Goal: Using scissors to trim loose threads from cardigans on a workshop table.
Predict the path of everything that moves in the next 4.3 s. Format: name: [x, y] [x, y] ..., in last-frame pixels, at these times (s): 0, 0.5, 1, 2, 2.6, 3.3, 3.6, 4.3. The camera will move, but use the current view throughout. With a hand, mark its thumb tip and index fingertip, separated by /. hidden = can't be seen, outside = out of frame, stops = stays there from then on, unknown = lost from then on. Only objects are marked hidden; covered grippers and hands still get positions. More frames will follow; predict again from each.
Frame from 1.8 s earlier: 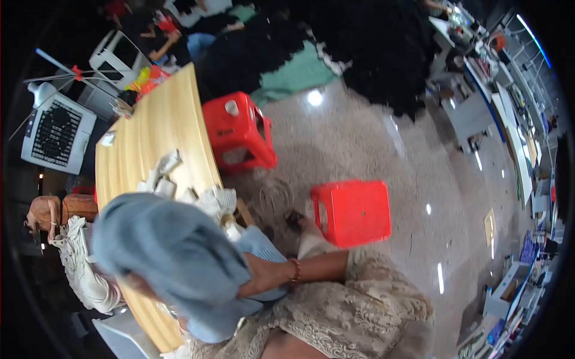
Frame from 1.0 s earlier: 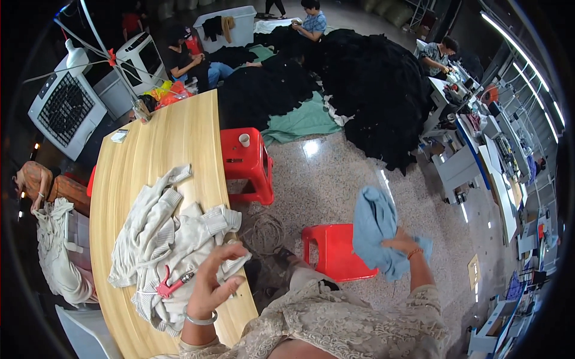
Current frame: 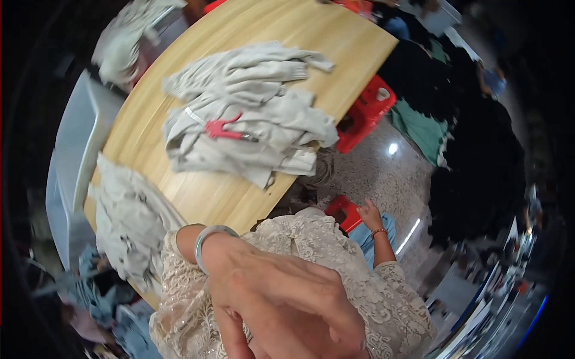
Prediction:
red air gun with metal nozzle: [221, 130] [221, 130] [234, 111] [239, 97] [283, 107] [277, 96] [257, 94] [295, 96]
light gray buttoned cardigan: [247, 135] [247, 135] [247, 135] [226, 130] [234, 132] stops
left hand: outside [200, 294]/[213, 261] [207, 137]/[208, 138] [172, 154]/[174, 155] [147, 130]/[151, 129] [250, 118]/[237, 105] [252, 120]/[241, 108] [285, 132]/[279, 118]
right hand: [357, 209]/[365, 199] [265, 159]/[263, 148] [251, 126]/[256, 122] [263, 132]/[253, 100] [301, 133]/[312, 133] [292, 104]/[285, 97] [275, 103]/[272, 97] [314, 110]/[314, 104]

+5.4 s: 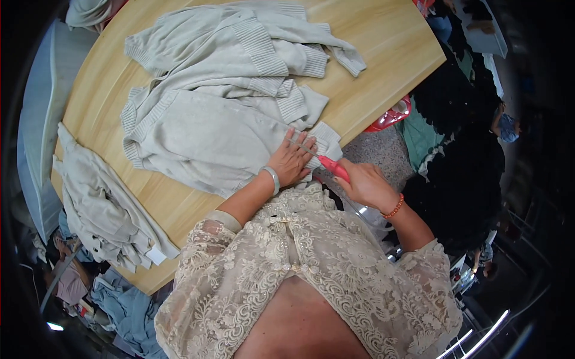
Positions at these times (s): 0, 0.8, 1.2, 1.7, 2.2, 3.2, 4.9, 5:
red air gun with metal nozzle: [332, 166] [327, 123] [265, 16] [266, 10] [266, 20] [241, 187] [258, 193] [260, 194]
left hand: [307, 171]/[314, 147] [213, 111]/[215, 101] [172, 146]/[166, 124] [188, 233]/[186, 220] [135, 119]/[120, 109] [170, 168]/[165, 164] [201, 164]/[200, 161] [200, 163]/[199, 160]
right hand: [337, 180]/[342, 166] [327, 129]/[338, 127] [258, 35]/[276, 32] [258, 35]/[274, 21] [268, 42]/[273, 38] [251, 191]/[244, 178] [266, 205]/[268, 192] [267, 205]/[269, 192]

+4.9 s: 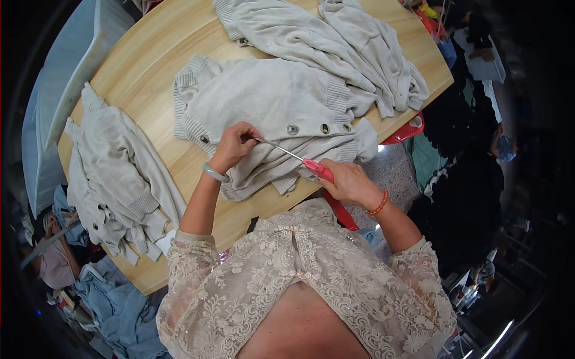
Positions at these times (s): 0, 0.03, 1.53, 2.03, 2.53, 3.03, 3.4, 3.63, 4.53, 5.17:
red air gun with metal nozzle: [317, 169] [320, 170] [365, 163] [385, 161] [383, 161] [389, 149] [383, 143] [375, 141] [341, 134] [346, 138]
left hand: [257, 138]/[257, 135] [256, 137]/[257, 133] [310, 144]/[309, 136] [335, 141]/[334, 130] [330, 144]/[330, 140] [430, 224]/[457, 179] [438, 316]/[510, 222] [391, 328]/[480, 222] [237, 183]/[228, 182] [217, 124]/[202, 129]
right hand: [325, 180]/[326, 169] [326, 180]/[328, 169] [371, 170]/[371, 160] [388, 167]/[389, 160] [388, 171]/[386, 162] [393, 152]/[390, 141] [385, 145]/[379, 137] [377, 143]/[371, 134] [344, 138]/[338, 130] [345, 141]/[345, 133]

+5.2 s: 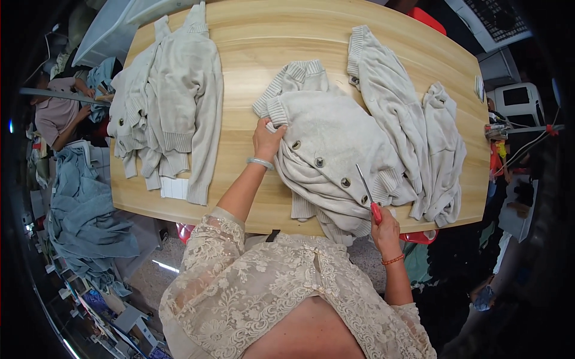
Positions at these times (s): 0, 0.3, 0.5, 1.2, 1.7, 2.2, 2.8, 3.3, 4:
red air gun with metal nozzle: [376, 212] [378, 206] [382, 206] [366, 191] [303, 185] [445, 187] [412, 175] [361, 238] [351, 201]
light gray buttoned cardigan: [334, 153] [331, 149] [330, 151] [93, 167] [163, 100] stops
light gray buttoned cardigan: [299, 77] [299, 77] [299, 77] [299, 77] [316, 145] [342, 151] [336, 156] [341, 158] [330, 147]
left hand: [286, 127]/[270, 121] [280, 120]/[270, 119] [271, 121]/[266, 116] unknown
right hand: [374, 214]/[377, 207] [376, 208]/[383, 205] [375, 210]/[382, 212] [362, 201]/[368, 199] [304, 204]/[313, 186] [430, 187]/[430, 186] [406, 188]/[414, 181] [366, 248]/[372, 243] [362, 211]/[361, 201]

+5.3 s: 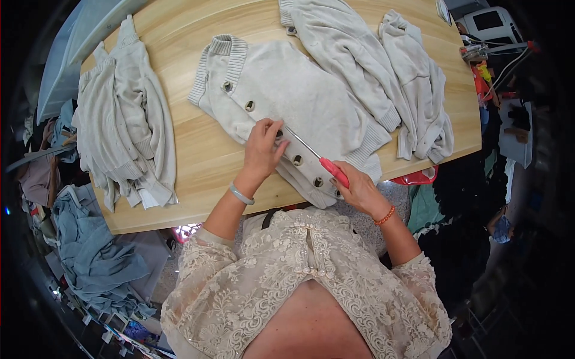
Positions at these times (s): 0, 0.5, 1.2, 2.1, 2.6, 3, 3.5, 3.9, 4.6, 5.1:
red air gun with metal nozzle: [333, 171] [339, 177] [352, 200] [376, 220] [375, 220] [380, 199] [355, 178] [356, 108] [437, 130] [328, 132]
light gray buttoned cardigan: [287, 108] [295, 115] [295, 115] [298, 121] [295, 114] [293, 116] [293, 111] [296, 109] [203, 174] [68, 251]
left hand: [284, 137]/[281, 118] [277, 141]/[273, 125] [309, 178]/[306, 162] [332, 195]/[335, 185] [335, 194]/[340, 187] [295, 142]/[295, 137] [233, 50]/[222, 36] [318, 125]/[318, 105] [172, 227]/[138, 213] unknown
right hand: [334, 179]/[334, 164] [338, 187]/[339, 178] [354, 208]/[353, 197] [380, 226]/[381, 219] [378, 227]/[382, 222] [383, 199]/[382, 187] [353, 183]/[357, 179] [317, 141]/[335, 106] [392, 155]/[384, 118] [324, 147]/[324, 145]

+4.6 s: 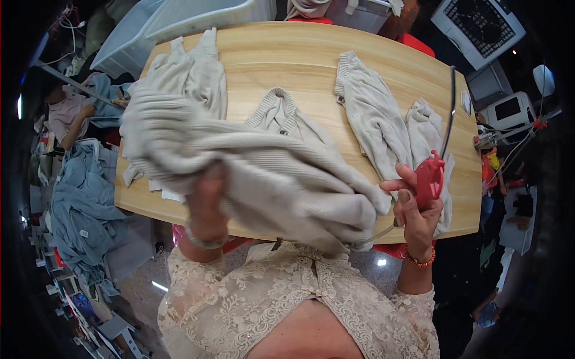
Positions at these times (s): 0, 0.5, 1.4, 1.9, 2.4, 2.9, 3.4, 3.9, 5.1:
red air gun with metal nozzle: [429, 180] [350, 185] [355, 204] [316, 166] [333, 192] [336, 192] [332, 208] [341, 220] [335, 237]
light gray buttoned cardigan: [256, 175] [93, 172] [176, 113] stops
light gray buttoned cardigan: [292, 126] [292, 126] [292, 126] [309, 162] [310, 160] [312, 165] stops
left hand: [234, 190]/[217, 165] [32, 147]/[35, 126] [303, 169]/[302, 148] [298, 166]/[299, 148] [302, 150]/[300, 139] [309, 157]/[307, 140] [301, 171]/[306, 162] [287, 162]/[290, 160] [291, 207]/[298, 198]
right hand: [397, 193]/[396, 169] [344, 195]/[344, 194] [352, 208]/[362, 202] [318, 178]/[326, 172] [333, 197]/[339, 191] [336, 200]/[341, 194] [334, 217]/[340, 214] [342, 226]/[347, 221] [337, 245]/[340, 239]

